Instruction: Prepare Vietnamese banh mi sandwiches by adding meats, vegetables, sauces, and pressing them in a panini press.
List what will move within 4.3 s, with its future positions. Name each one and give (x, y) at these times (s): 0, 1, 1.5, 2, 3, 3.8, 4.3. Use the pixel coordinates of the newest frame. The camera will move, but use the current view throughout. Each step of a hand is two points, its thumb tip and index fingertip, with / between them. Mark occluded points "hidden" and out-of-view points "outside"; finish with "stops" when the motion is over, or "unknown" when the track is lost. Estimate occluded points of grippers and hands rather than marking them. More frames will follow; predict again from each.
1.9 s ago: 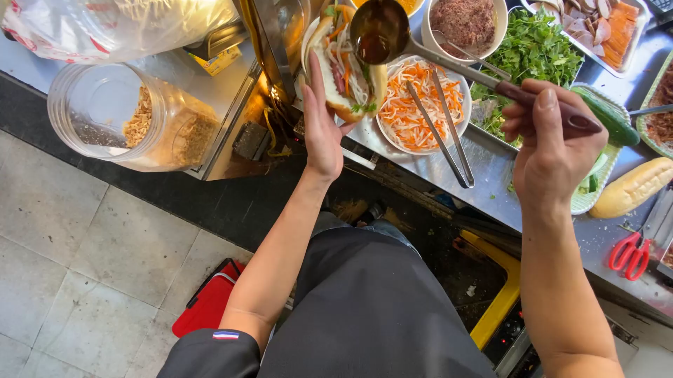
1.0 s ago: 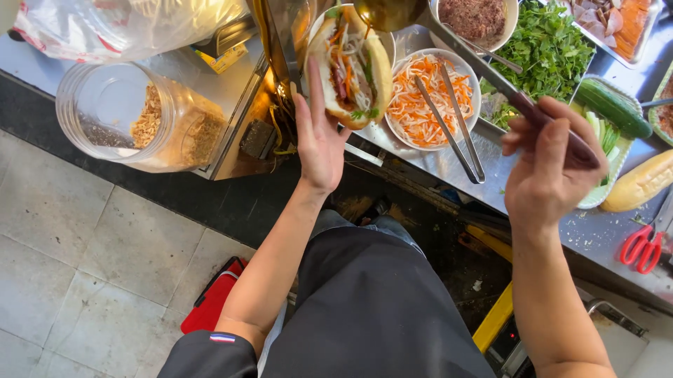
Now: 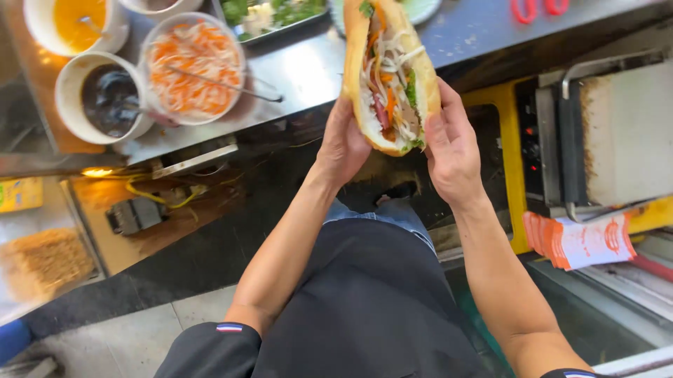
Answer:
banh mi sandwich: (389, 73) (525, 188) (606, 199) (602, 191) hidden hidden hidden
steel panini press lid with black handle: (626, 136) (635, 138) hidden hidden (659, 138) (659, 143) (662, 143)
left hand: (342, 98)/(367, 81) (563, 127)/(574, 115) unknown
right hand: (438, 113)/(426, 75) (540, 204)/(543, 204) (603, 194)/(608, 202) (605, 193)/(610, 204) (654, 236)/(653, 236) outside outside

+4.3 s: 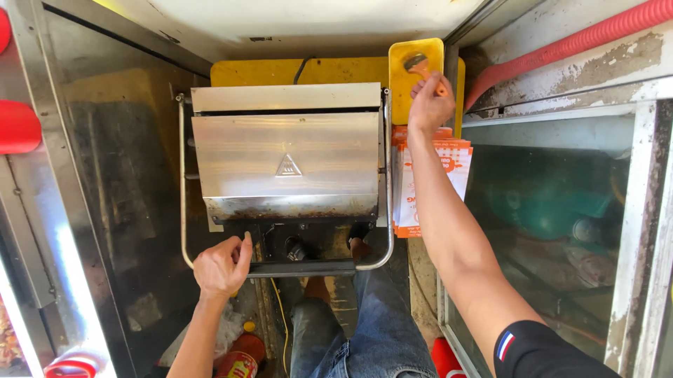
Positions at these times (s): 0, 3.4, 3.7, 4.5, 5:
steel panini press lid with black handle: (287, 163) hidden (276, 110) (276, 165) (277, 163)
orange-handled basting brush: (424, 71) (353, 149) (374, 232) (411, 113) hidden
white and orange paper bag: (442, 184) (442, 184) (442, 184) (427, 186) (322, 274)
right hand: (436, 71)/(430, 70) (344, 167)/(337, 156) (373, 250)/(359, 229) (448, 229)/(458, 236) outside/(277, 366)

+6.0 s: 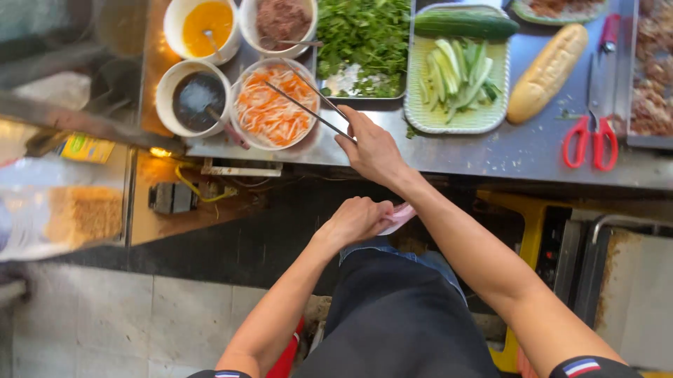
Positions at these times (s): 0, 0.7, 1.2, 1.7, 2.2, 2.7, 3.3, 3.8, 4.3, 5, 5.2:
banh mi sandwich: outside outside outside (662, 249) (556, 334) (663, 198) (620, 111) (599, 117) stops
steel panini press lid with black handle: (636, 299) (635, 295) (660, 321) outside (646, 301) (652, 299) stops
metal tongs: (313, 107) (606, 329) (604, 271) (630, 256) outside outside outside outside outside outside outside
white and orange paper bag: (397, 217) (545, 253) (623, 271) outside (553, 256) outside (599, 67) (589, 70) stops
white and orange paper bag: hidden outside outside outside outside outside outside outside outside (594, 347) (566, 305)
left hand: (392, 221)/(386, 214) (566, 254)/(566, 246) unknown
right hand: (337, 142)/(342, 107) (570, 348)/(566, 332) (565, 276)/(559, 268) (585, 255)/(585, 256) outside outside (652, 285)/(657, 283) outside outside outside (653, 340)/(666, 342)

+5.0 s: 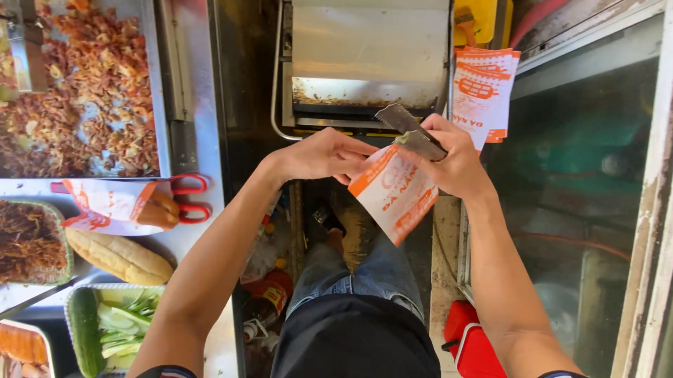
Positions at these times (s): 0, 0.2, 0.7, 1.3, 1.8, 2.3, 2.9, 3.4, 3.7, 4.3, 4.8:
banh mi sandwich: hidden hidden hidden (328, 65) (406, 194) (303, 184) (86, 226) (134, 209) stops
steel panini press lid with black handle: (368, 55) (368, 55) (371, 58) (402, 21) (367, 53) (364, 52) (364, 52) (364, 52) (364, 52) (364, 52) (367, 58)
metal tongs: (412, 133) (360, 148) (377, 180) (333, 95) (447, 226) (379, 197) (144, 215) (502, 120) (538, 111) (478, 120) (408, 162)
white and orange paper bag: (395, 192) (362, 194) (311, 139) (312, 35) (316, 155) (174, 146) (70, 214) (93, 204) stops
white and orange paper bag: (475, 105) (475, 105) (475, 105) (475, 105) (475, 105) (475, 105) (475, 105) (475, 105) (489, 109) (429, 173) (332, 166)
left hand: (369, 160)/(381, 154) (338, 166)/(322, 167) (303, 139)/(292, 129) (300, 35)/(288, 19) (312, 157)/(302, 158) (161, 171)/(166, 189) (100, 229)/(101, 234) (337, 134)/(334, 132) (510, 159)/(518, 127) (423, 144)/(425, 146) (331, 160)/(321, 154)
right hand: (404, 152)/(408, 142) (366, 169)/(367, 156) (386, 202)/(383, 193) (332, 119)/(337, 112) (468, 247)/(462, 232) (423, 215)/(404, 195) (167, 228)/(167, 204) (469, 141)/(481, 148) (501, 139)/(512, 133) (460, 140)/(465, 130) (402, 200)/(412, 185)

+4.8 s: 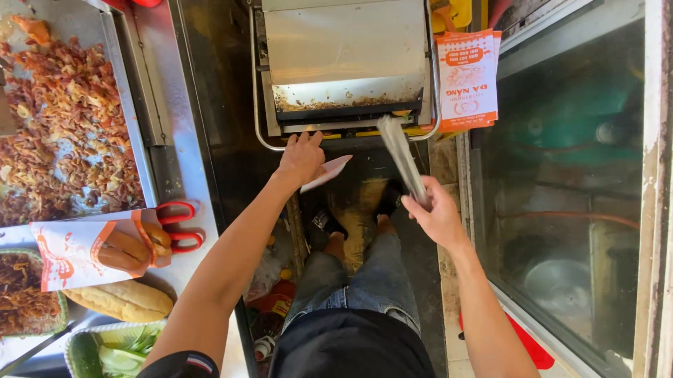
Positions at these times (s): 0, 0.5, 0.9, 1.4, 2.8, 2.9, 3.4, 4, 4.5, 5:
banh mi sandwich: (350, 72) (350, 72) (346, 65) (415, 189) (84, 275) (87, 276) (100, 278) stops
steel panini press lid with black handle: (347, 58) (366, 20) (372, 12) (346, 51) (342, 52) (342, 52) (342, 52) (342, 52) (342, 52) (345, 46)
metal tongs: (404, 161) (373, 144) (349, 100) (455, 225) (294, 130) (379, 102) (506, 78) (502, 78) (345, 138) (426, 171)
white and orange paper bag: (326, 172) (315, 52) (319, 39) (323, 159) (53, 274) stops
white and orange paper bag: (466, 81) (466, 81) (466, 81) (466, 81) (466, 81) (466, 81) (466, 81) (453, 137) (353, 184) (318, 141)
left hand: (324, 167)/(313, 163) (299, 60)/(282, 50) (294, 38)/(268, 32) (318, 160)/(306, 161) (66, 283)/(71, 275) (99, 231)/(107, 231) (449, 96)/(445, 100) (453, 127)/(453, 117) (326, 175)/(317, 171) (316, 148)/(289, 141)
right hand: (403, 200)/(410, 183) (384, 165)/(379, 161) (352, 124)/(353, 118) (481, 247)/(471, 233) (322, 173)/(320, 143) (394, 146)/(398, 119) (489, 105)/(499, 111) (486, 125)/(497, 109) (356, 175)/(365, 160) (428, 198)/(432, 188)

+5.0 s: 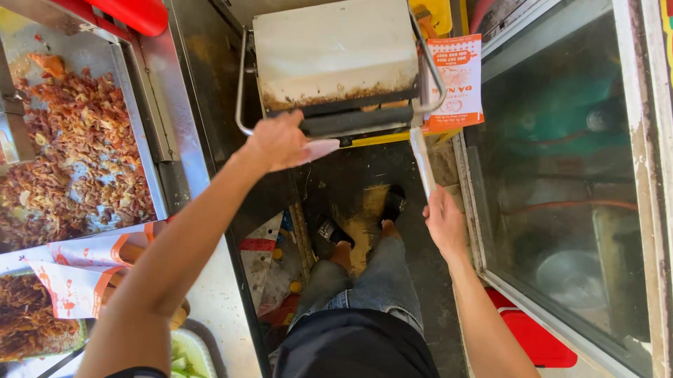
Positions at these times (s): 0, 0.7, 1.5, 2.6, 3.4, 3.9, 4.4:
banh mi sandwich: hidden (364, 70) (418, 201) (81, 328) hidden hidden hidden
steel panini press lid with black handle: (336, 58) (351, 19) (336, 63) (321, 77) stops
metal tongs: (424, 168) (370, 115) (479, 251) (165, 276) hidden hidden hidden
white and orange paper bag: (319, 149) (298, 51) (321, 173) (27, 326) hidden hidden hidden
left hand: (317, 154)/(290, 150) (283, 53)/(264, 46) (319, 172)/(306, 173) (74, 321)/(81, 333) (118, 232)/(135, 219) outside outside
right hand: (428, 194)/(432, 184) (376, 134)/(371, 131) (501, 259)/(489, 248) (184, 264)/(190, 248) outside unknown

